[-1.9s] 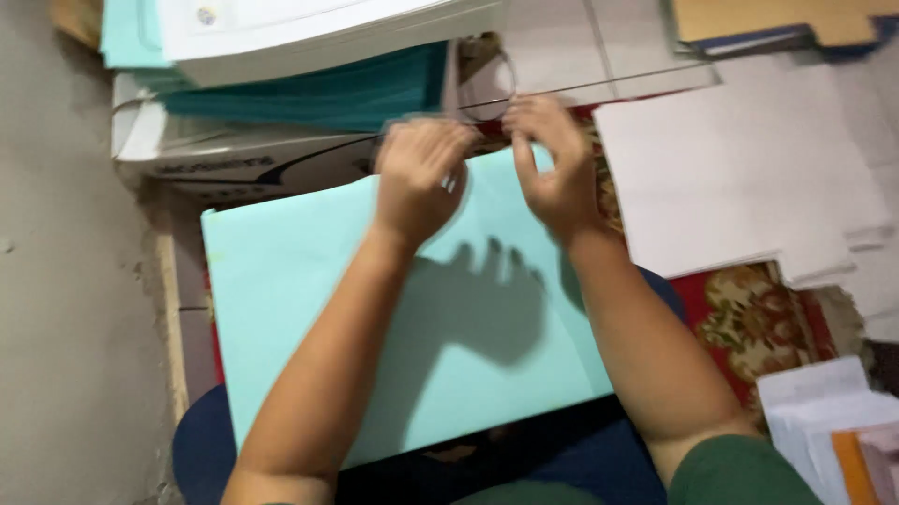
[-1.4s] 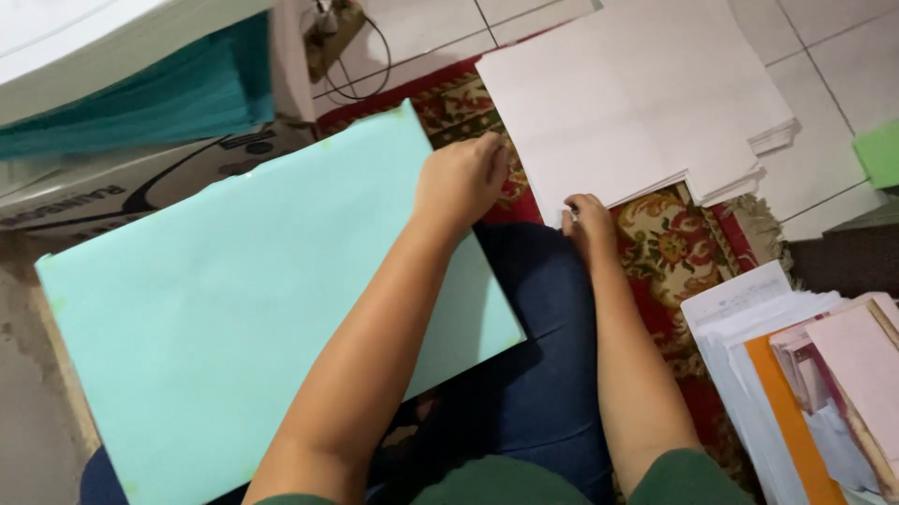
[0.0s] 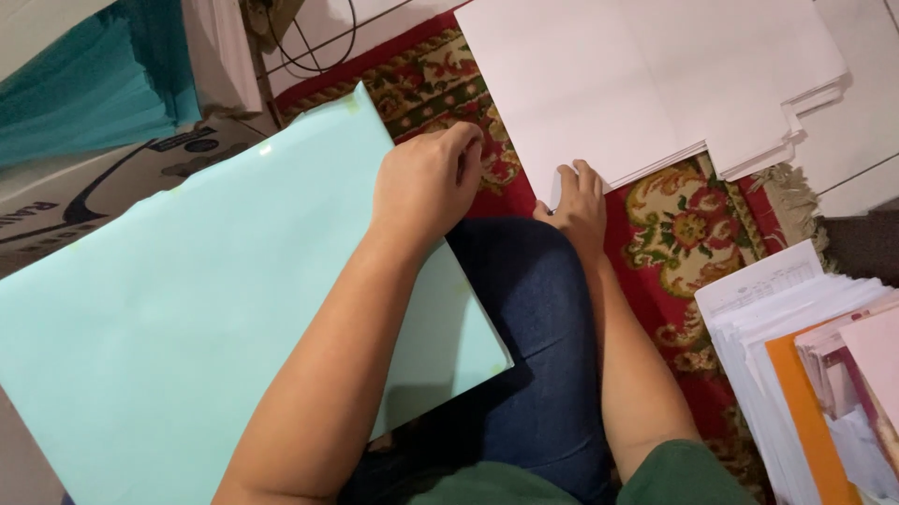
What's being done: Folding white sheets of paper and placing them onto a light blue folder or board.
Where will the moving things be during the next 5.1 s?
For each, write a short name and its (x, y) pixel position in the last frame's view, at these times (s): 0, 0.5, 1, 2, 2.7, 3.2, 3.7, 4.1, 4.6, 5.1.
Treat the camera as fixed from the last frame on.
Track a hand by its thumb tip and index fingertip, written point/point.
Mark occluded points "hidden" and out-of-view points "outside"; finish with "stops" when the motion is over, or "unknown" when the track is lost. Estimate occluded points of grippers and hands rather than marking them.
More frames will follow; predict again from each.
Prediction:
white paper folder sheet: (646, 77) (645, 79) (679, 62) (82, 453) (145, 378) (149, 380) (150, 374) (155, 375) (149, 381) (143, 382)
left hand: (473, 148)/(474, 142) (470, 149)/(471, 143) (483, 152)/(473, 165) outside (213, 427)/(185, 374) (189, 421)/(173, 366) (172, 412)/(163, 365) (162, 423)/(160, 375) (157, 427)/(148, 380) (151, 428)/(147, 392)
right hand: (542, 206)/(561, 171) (545, 198)/(565, 176) (642, 143)/(630, 141) (376, 448)/(282, 434) (282, 398)/(303, 397) (248, 409)/(243, 358) (247, 398)/(239, 332) (257, 388)/(250, 321) (242, 398)/(228, 338) (228, 414)/(211, 352)

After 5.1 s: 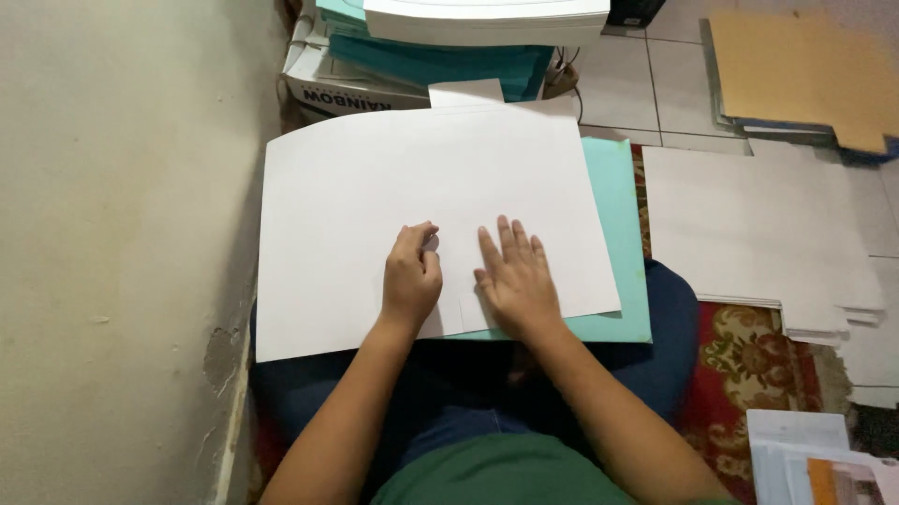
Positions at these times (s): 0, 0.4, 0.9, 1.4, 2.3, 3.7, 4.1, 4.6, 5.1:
white paper folder sheet: (434, 224) (434, 224) (430, 232) (444, 236) (371, 240) (327, 237) stops
left hand: (420, 254)/(435, 231) (428, 255)/(442, 234) (497, 344)/(505, 285) (481, 322)/(512, 299) (426, 332)/(459, 307) (218, 355)/(264, 300) (464, 325)/(451, 281) (496, 320)/(480, 267) (489, 309)/(480, 262)
right hand: (475, 271)/(480, 231) (445, 284)/(447, 242) (577, 260)/(603, 223) (595, 284)/(587, 239) (551, 305)/(543, 241) (500, 291)/(488, 222) (509, 304)/(499, 237) (507, 287)/(490, 253) (504, 262)/(490, 221)

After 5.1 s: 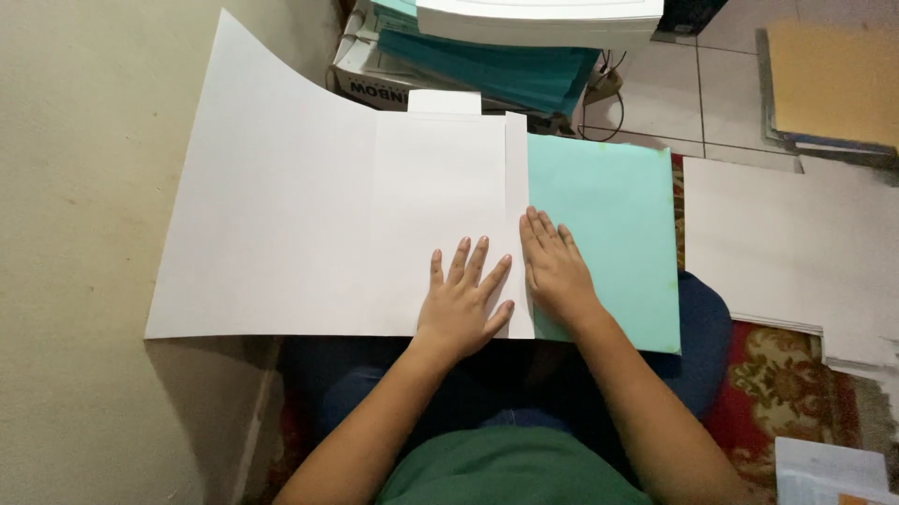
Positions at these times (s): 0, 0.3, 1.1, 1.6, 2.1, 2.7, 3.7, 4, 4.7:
white paper folder sheet: (368, 222) (369, 220) (369, 220) (372, 229) (371, 231) (373, 228) (388, 225) (518, 271) (515, 253)
left hand: (515, 304)/(510, 258) (513, 302)/(509, 258) (520, 310)/(510, 261) (488, 348)/(521, 329) (488, 343)/(511, 312) (488, 342)/(512, 306) (474, 341)/(522, 325) (499, 401)/(556, 402) (404, 199)/(398, 175)
right hand: (533, 261)/(522, 219) (533, 297)/(523, 251) (531, 245)/(521, 204) (528, 277)/(525, 238) (523, 191)/(530, 155) (518, 186)/(532, 149) (585, 195)/(586, 171) (672, 216)/(647, 195) (614, 251)/(641, 225)

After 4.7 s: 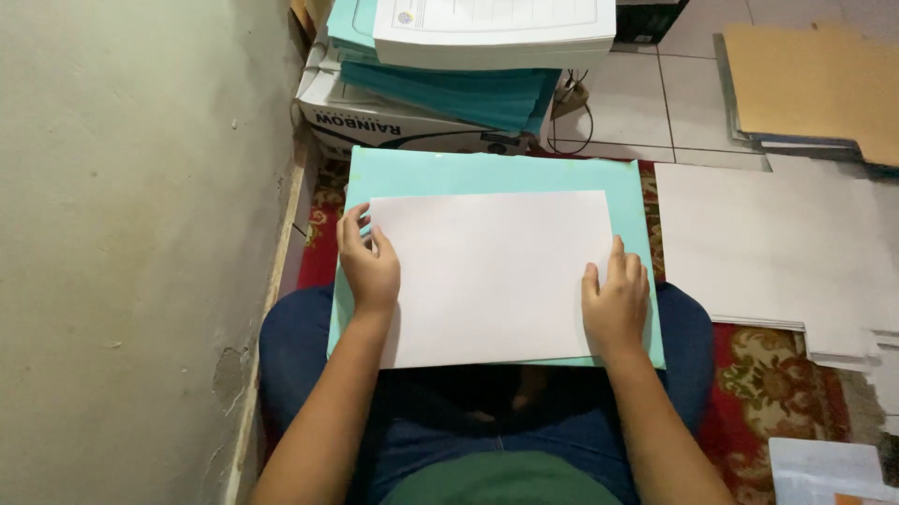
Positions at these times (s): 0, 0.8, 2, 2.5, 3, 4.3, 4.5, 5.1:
left hand: (374, 231)/(367, 207) (450, 247)/(435, 210) (471, 228)/(459, 200) (413, 279)/(384, 245) (473, 216)/(465, 186) (394, 231)/(358, 209) (390, 278)/(356, 246) (426, 229)/(410, 200)
right hand: (592, 268)/(617, 240) (491, 247)/(513, 214) (477, 235)/(489, 199) (575, 276)/(599, 241) (482, 227)/(496, 189) (545, 230)/(579, 198) (571, 282)/(608, 251) (534, 232)/(557, 198)

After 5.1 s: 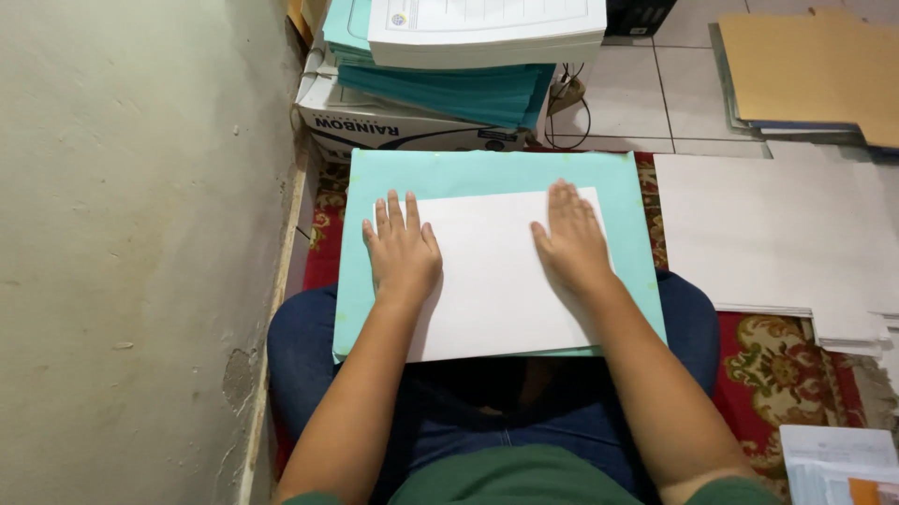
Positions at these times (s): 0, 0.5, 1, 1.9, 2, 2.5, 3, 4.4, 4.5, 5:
left hand: (426, 226)/(409, 198) (428, 227)/(406, 200) (438, 228)/(426, 197) (455, 231)/(428, 201) (486, 221)/(469, 188) (409, 220)/(392, 192) (419, 217)/(406, 187) (432, 205)/(426, 179) (419, 215)/(409, 186) (453, 380)/(455, 320)
right hand: (532, 225)/(554, 190) (572, 244)/(596, 210) (446, 237)/(465, 197) (527, 232)/(554, 196) (490, 229)/(501, 192) (558, 224)/(582, 193) (516, 236)/(544, 198) (501, 218)/(507, 184) (525, 220)/(539, 185) (505, 329)/(518, 283)

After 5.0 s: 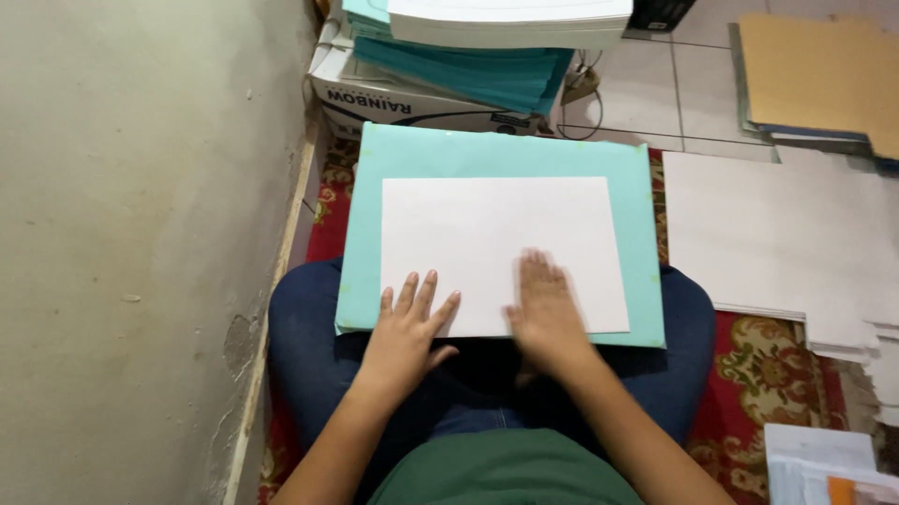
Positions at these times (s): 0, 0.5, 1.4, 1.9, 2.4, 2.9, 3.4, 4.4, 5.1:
white paper folder sheet: (500, 254) (500, 241) (500, 265) (547, 110) outside outside outside outside outside
left hand: (452, 353)/(458, 295) (407, 314)/(430, 287) (389, 300)/(385, 273) (384, 167)/(392, 160) outside (430, 14)/outside (430, 12)/outside (485, 24)/(505, 11) (641, 169)/(643, 165)
right hand: (506, 307)/(522, 264) (669, 275)/(664, 238) (601, 316)/(597, 283) (700, 155)/(716, 134) outside (601, 7)/outside (600, 9)/outside (639, 53)/(627, 57) (669, 259)/(692, 256)

